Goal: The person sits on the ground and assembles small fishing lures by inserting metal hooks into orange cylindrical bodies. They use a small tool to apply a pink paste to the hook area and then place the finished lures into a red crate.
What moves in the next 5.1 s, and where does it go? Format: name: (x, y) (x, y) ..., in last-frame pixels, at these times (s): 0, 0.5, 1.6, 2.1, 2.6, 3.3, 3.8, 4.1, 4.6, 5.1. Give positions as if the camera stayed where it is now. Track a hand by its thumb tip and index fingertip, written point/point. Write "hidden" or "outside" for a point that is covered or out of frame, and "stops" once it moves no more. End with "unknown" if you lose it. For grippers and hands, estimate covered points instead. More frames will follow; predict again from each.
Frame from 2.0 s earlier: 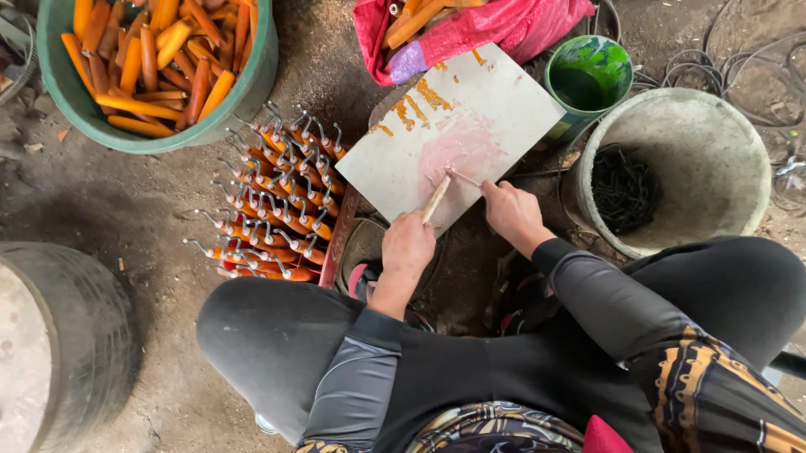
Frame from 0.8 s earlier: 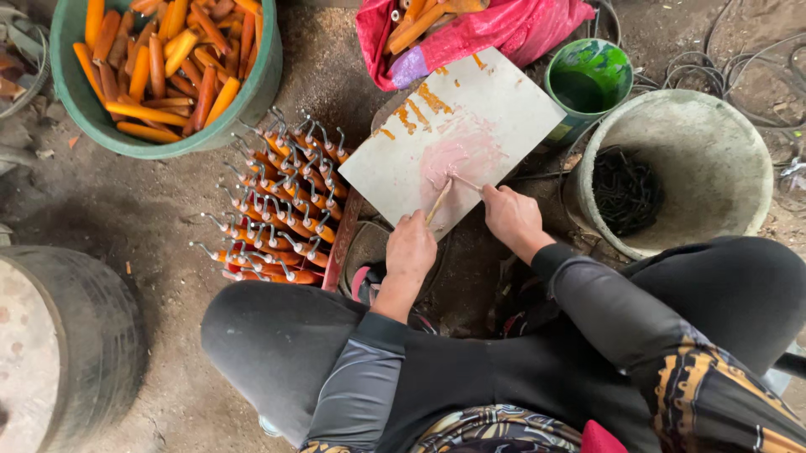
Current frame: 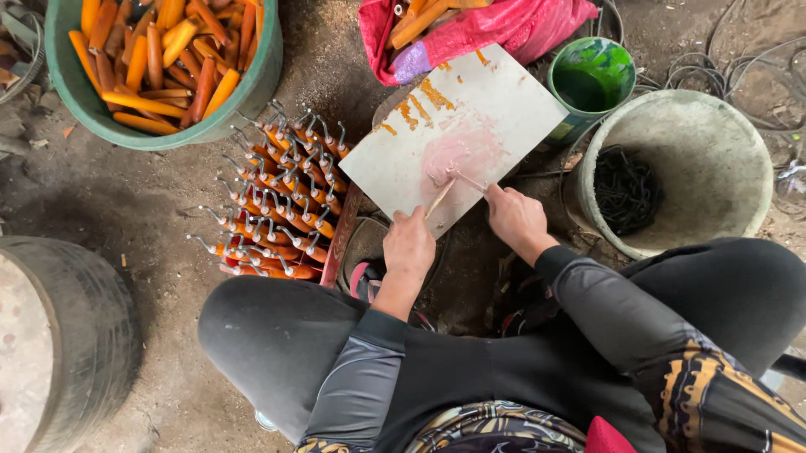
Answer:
flat wooden mixing stick: (440, 199) (438, 200) (440, 201) (439, 206) (443, 201) (468, 205) (469, 202) (463, 200) (464, 191) (463, 191)
flat wooden mixing stick: (470, 181) (466, 185) (469, 179) (467, 188) (464, 194) (446, 196) (441, 200) (436, 201) stops
left hand: (425, 224)/(421, 214) (424, 227)/(423, 212) (420, 235)/(419, 215) (424, 231)/(419, 212) (436, 218)/(431, 215) (459, 235)/(441, 219) (434, 229)/(432, 224) (430, 227)/(428, 223) stops
right hand: (488, 197)/(492, 196) (486, 201)/(490, 200) (484, 196)/(492, 200) (485, 203)/(491, 205) (475, 209)/(476, 206) (463, 207)/(453, 214) (485, 215)/(489, 213) (489, 221)/(484, 213) (481, 206)/(482, 204) (481, 207)/(483, 204)

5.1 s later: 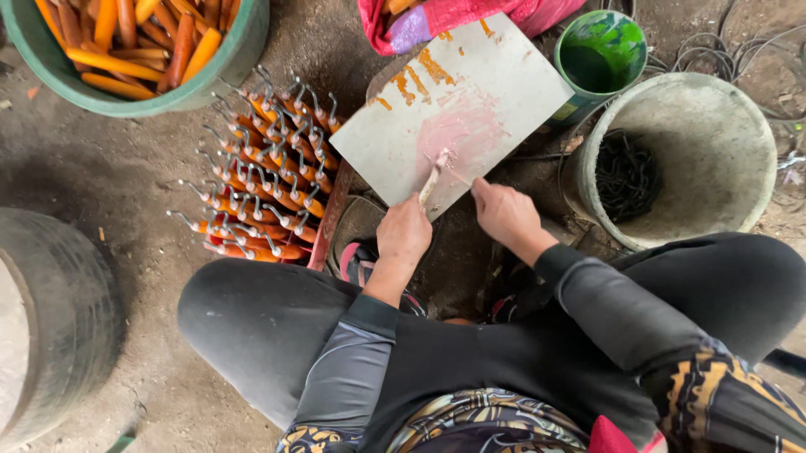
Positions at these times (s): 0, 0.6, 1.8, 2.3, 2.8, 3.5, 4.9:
flat wooden mixing stick: (461, 177) (465, 170) (458, 185) (454, 189) (449, 190) (461, 173) (451, 187)

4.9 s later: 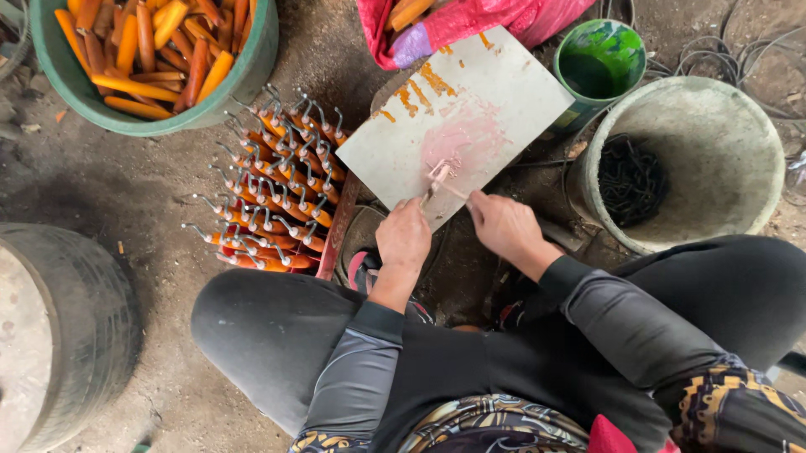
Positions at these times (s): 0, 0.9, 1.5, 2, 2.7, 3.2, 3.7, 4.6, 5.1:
flat wooden mixing stick: (453, 190) (462, 176) (466, 185) (464, 187) (467, 183) (467, 188) (466, 191) (468, 189) (470, 183)
flat wooden mixing stick: (433, 186) (433, 188) (431, 192) (432, 195) (436, 195) (434, 198) (433, 200) (433, 204) (439, 198)
right hand: (474, 205)/(480, 205) (482, 190)/(488, 190) (485, 197)/(492, 198) (483, 204)/(488, 204) (485, 198)/(492, 201) (483, 201)/(491, 206) (480, 203)/(487, 207) (483, 202)/(493, 209) (488, 197)/(497, 202)

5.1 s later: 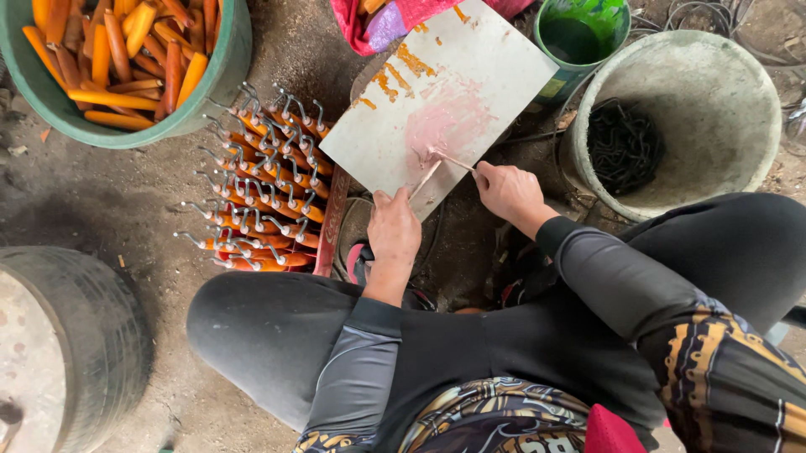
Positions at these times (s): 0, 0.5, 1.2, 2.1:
flat wooden mixing stick: (424, 180) (424, 177) (386, 159) (360, 152)
left hand: (408, 208)/(406, 194) (407, 206)/(404, 190) (383, 189)/(379, 182) (371, 190)/(356, 177)
right hand: (475, 173)/(484, 179) (478, 176)/(485, 179) (472, 160)/(482, 171) (481, 193)/(466, 157)

